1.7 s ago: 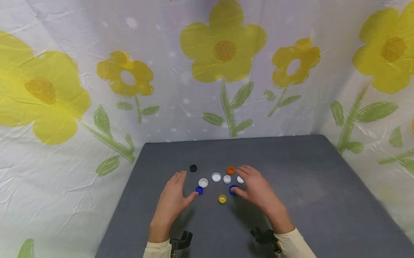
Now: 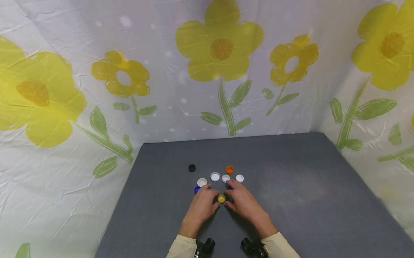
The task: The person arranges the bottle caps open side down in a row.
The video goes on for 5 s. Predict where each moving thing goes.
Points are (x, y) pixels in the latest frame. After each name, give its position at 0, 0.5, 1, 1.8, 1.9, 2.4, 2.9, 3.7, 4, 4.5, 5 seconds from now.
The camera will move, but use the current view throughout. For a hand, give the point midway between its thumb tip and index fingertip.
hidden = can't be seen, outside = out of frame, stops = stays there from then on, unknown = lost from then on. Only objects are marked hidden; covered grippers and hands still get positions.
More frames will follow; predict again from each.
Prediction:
gold bottle cap: (221, 199) (221, 198) (217, 192) (216, 186) (214, 187) (212, 185) (211, 187) (201, 198) (197, 209) (196, 218) (196, 220)
left hand: (216, 198) (215, 196) (211, 192) (210, 187) (211, 188) (207, 187) (207, 188) (196, 198) (193, 210) (191, 218) (190, 220)
right hand: (221, 198) (219, 197) (214, 191) (212, 186) (212, 187) (212, 184) (210, 187) (198, 199) (196, 209) (194, 217) (194, 220)

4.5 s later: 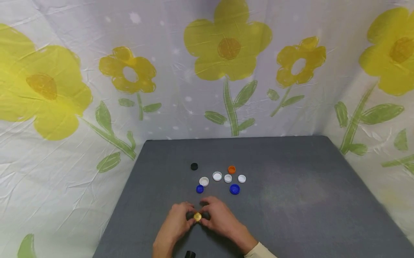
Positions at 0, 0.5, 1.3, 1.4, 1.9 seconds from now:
left hand: (193, 217) (192, 218) (192, 184) (193, 185) (195, 189)
right hand: (196, 216) (196, 218) (202, 187) (202, 187) (201, 190)

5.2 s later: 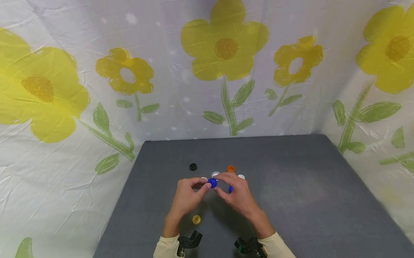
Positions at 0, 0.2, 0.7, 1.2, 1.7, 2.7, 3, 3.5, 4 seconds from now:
small blue bottle cap: (212, 183) (213, 183) (212, 196) (211, 212) (210, 218) stops
left hand: (207, 184) (207, 183) (208, 197) (206, 212) (205, 217) (220, 183) (225, 186) (227, 190) (228, 190)
right hand: (210, 183) (210, 184) (210, 196) (209, 211) (209, 218) (233, 183) (234, 185) (234, 191) (234, 190)

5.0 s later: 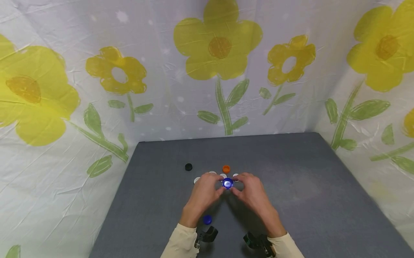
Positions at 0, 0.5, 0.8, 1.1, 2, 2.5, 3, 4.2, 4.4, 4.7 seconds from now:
large blue bottle cap: (228, 183) (225, 187) (224, 186) (225, 185) (224, 181) (224, 183) (225, 184) (223, 212) (223, 214) (223, 216)
left hand: (221, 184) (219, 187) (218, 186) (218, 185) (217, 183) (217, 183) (219, 184) (218, 212) (218, 215) (218, 217)
right hand: (227, 185) (223, 188) (223, 187) (224, 186) (223, 182) (223, 183) (224, 185) (222, 212) (222, 214) (222, 217)

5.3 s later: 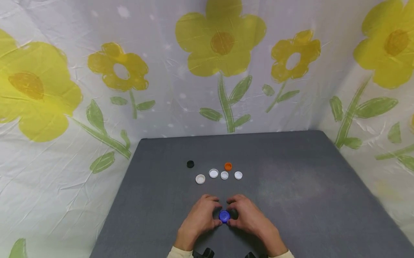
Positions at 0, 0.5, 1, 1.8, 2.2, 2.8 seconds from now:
left hand: (218, 213) (208, 194) (199, 183) (195, 179) (195, 180) (195, 182)
right hand: (223, 215) (220, 193) (209, 179) (202, 176) (201, 178) (200, 180)

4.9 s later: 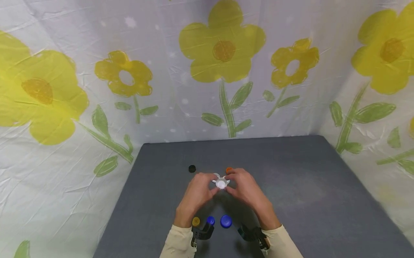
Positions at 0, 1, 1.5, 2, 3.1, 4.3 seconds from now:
white bottle cap: (221, 184) (228, 186) (228, 183) (225, 180) (239, 194) (245, 218)
left hand: (216, 185) (221, 188) (222, 185) (220, 182) (233, 196) (238, 217)
right hand: (221, 183) (226, 187) (227, 183) (226, 181) (237, 195) (243, 218)

